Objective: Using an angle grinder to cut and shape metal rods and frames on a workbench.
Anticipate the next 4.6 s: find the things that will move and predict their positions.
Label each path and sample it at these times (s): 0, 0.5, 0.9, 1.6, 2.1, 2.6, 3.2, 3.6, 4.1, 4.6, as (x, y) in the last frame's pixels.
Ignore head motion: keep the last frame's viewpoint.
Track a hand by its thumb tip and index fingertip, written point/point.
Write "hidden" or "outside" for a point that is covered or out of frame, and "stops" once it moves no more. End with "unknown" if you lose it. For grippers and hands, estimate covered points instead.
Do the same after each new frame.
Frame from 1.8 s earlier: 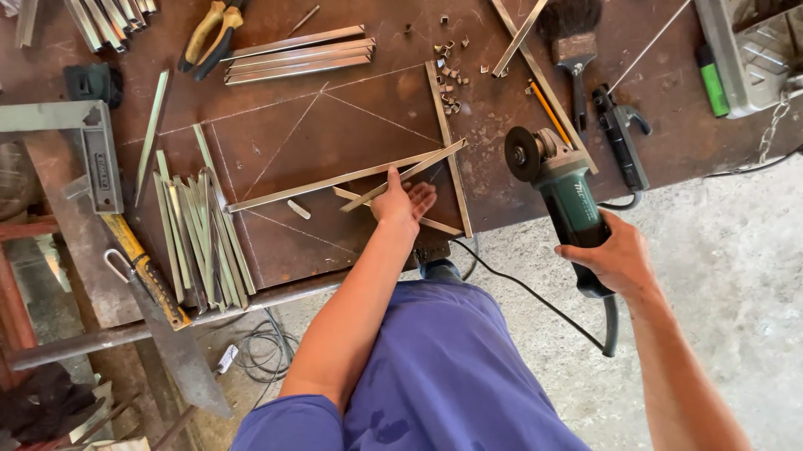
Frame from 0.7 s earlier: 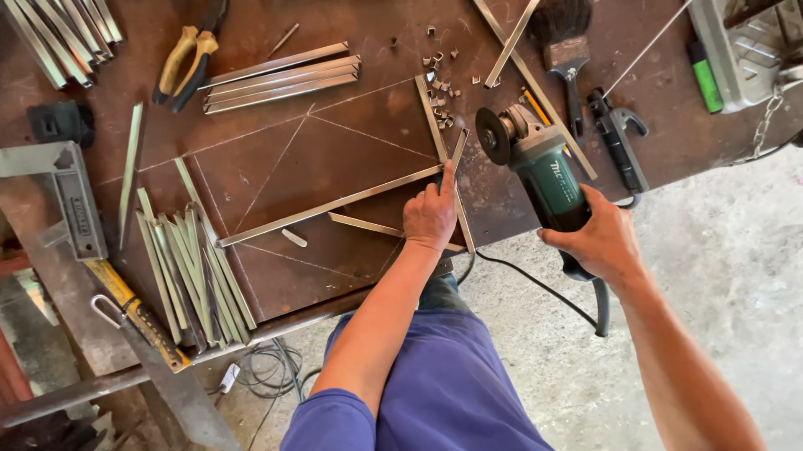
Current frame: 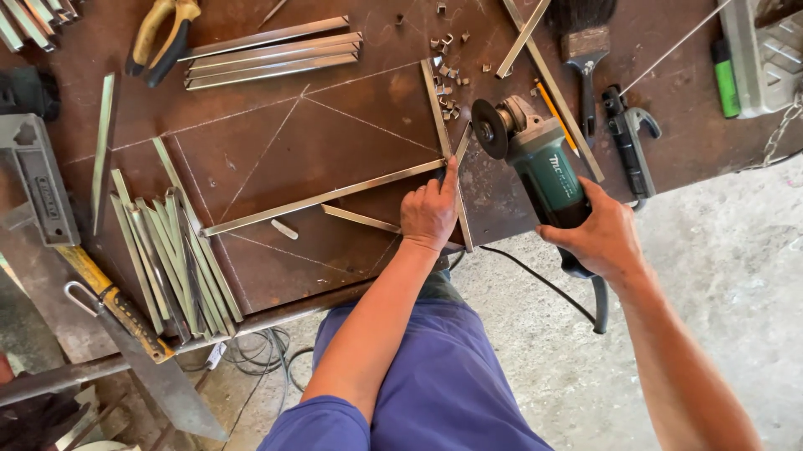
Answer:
right hand: (530, 233)/(566, 184) (528, 233)/(563, 187) (529, 235)/(566, 188) (522, 228)/(560, 185) (519, 219)/(554, 178) (522, 227)/(561, 186) (516, 225)/(554, 189) (511, 223)/(555, 184) (524, 232)/(563, 191) (525, 230)/(564, 191)

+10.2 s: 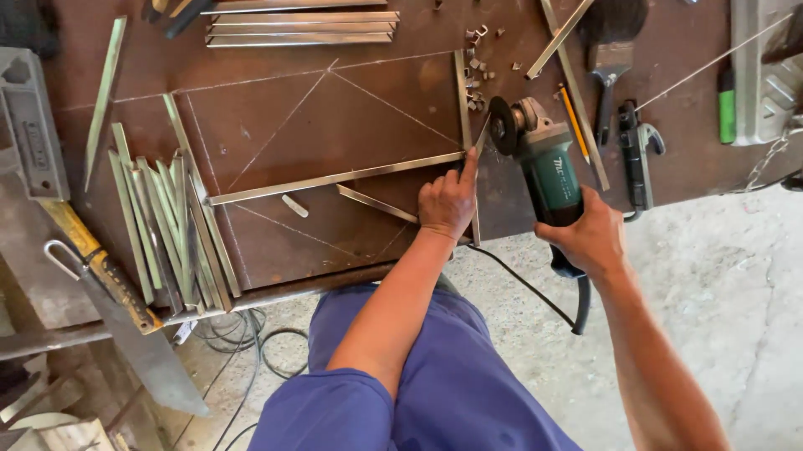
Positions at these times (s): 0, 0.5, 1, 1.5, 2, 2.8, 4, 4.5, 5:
green angle grinder: (550, 177) (564, 170) (534, 177) (531, 174) (577, 185) (593, 203) (565, 198) (569, 209) (565, 213)
short metal strip: (462, 182) (452, 178) (449, 181) (452, 183) (462, 210) (468, 227) (152, 219) hidden hidden
short metal strip: (299, 43) (299, 43) (299, 43) (299, 43) (299, 43) (299, 43) (299, 43) (261, 31) (305, 56)
left hand: (470, 171)/(476, 148) (457, 167)/(459, 139) (459, 167)/(463, 136) (456, 170)/(465, 135) (480, 191)/(476, 167) (498, 184)/(487, 177) (164, 184)/(133, 172) (297, 49)/(286, 23) (318, 53)/(319, 42)
right hand: (531, 228)/(570, 194) (537, 227)/(576, 190) (513, 232)/(546, 202) (504, 230)/(535, 208) (546, 236)/(572, 218) (559, 246)/(583, 234) (567, 242)/(552, 227) (580, 232)/(549, 233) (563, 254)/(549, 241)

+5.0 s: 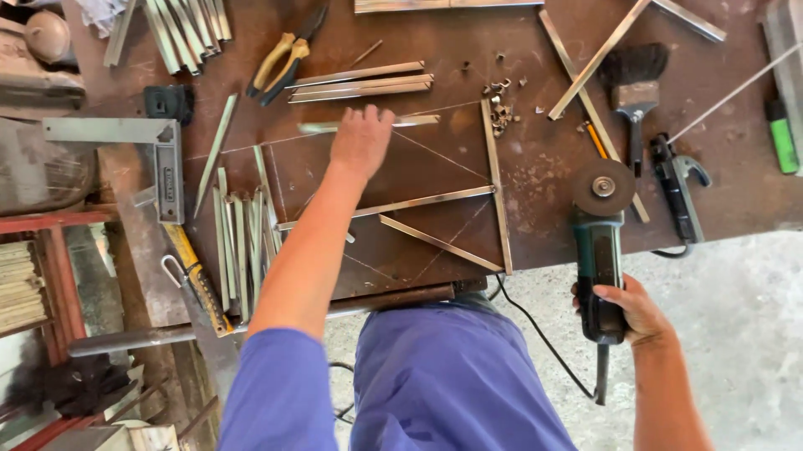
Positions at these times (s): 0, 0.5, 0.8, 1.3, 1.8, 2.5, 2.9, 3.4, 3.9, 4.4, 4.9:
short metal strip: (369, 124) (456, 206) (456, 206) (453, 201) stops
left hand: (379, 126)/(380, 119) (476, 212)/(475, 190) (483, 215)/(483, 190) (486, 208)/(470, 188) stops
right hand: (600, 292)/(587, 281) (594, 294)/(585, 274) (572, 300)/(587, 284) (595, 306)/(633, 268) (587, 306)/(620, 266) (585, 305)/(617, 266) (585, 301)/(620, 265) (582, 297)/(616, 264) (574, 297)/(616, 273) (569, 303)/(615, 279) (577, 299)/(619, 280)

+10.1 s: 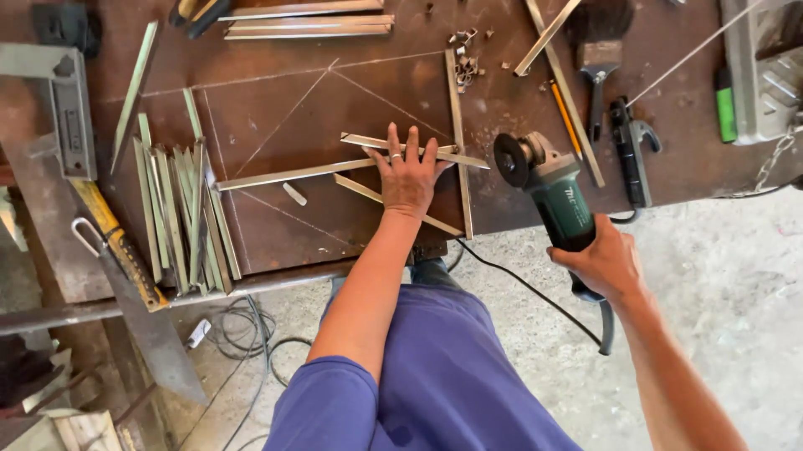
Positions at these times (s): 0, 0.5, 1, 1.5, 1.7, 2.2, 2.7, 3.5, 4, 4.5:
green angle grinder: (560, 203) (550, 208) (576, 205) (540, 190) (536, 182) (537, 182) (578, 182) (588, 209) (591, 216) (576, 207)
short metal strip: (415, 150) (416, 149) (403, 122) (409, 108) (405, 111) (401, 112) (411, 127) (420, 68) (445, 131) (436, 171)
left hand: (449, 158)/(433, 139) (450, 158)/(434, 139) (423, 131)/(432, 121) (436, 114)/(439, 117) (432, 115)/(435, 116) (426, 112)/(427, 118) (440, 128)/(437, 130) (448, 74)/(441, 73) (444, 145)/(443, 141) (444, 159)/(444, 138)
right hand: (542, 254)/(577, 233) (541, 255)/(573, 229) (549, 255)/(585, 233) (526, 240)/(560, 212) (529, 229)/(563, 203) (530, 230)/(565, 203) (552, 235)/(591, 211) (556, 251)/(590, 236) (568, 258)/(591, 245) (548, 249)/(577, 238)

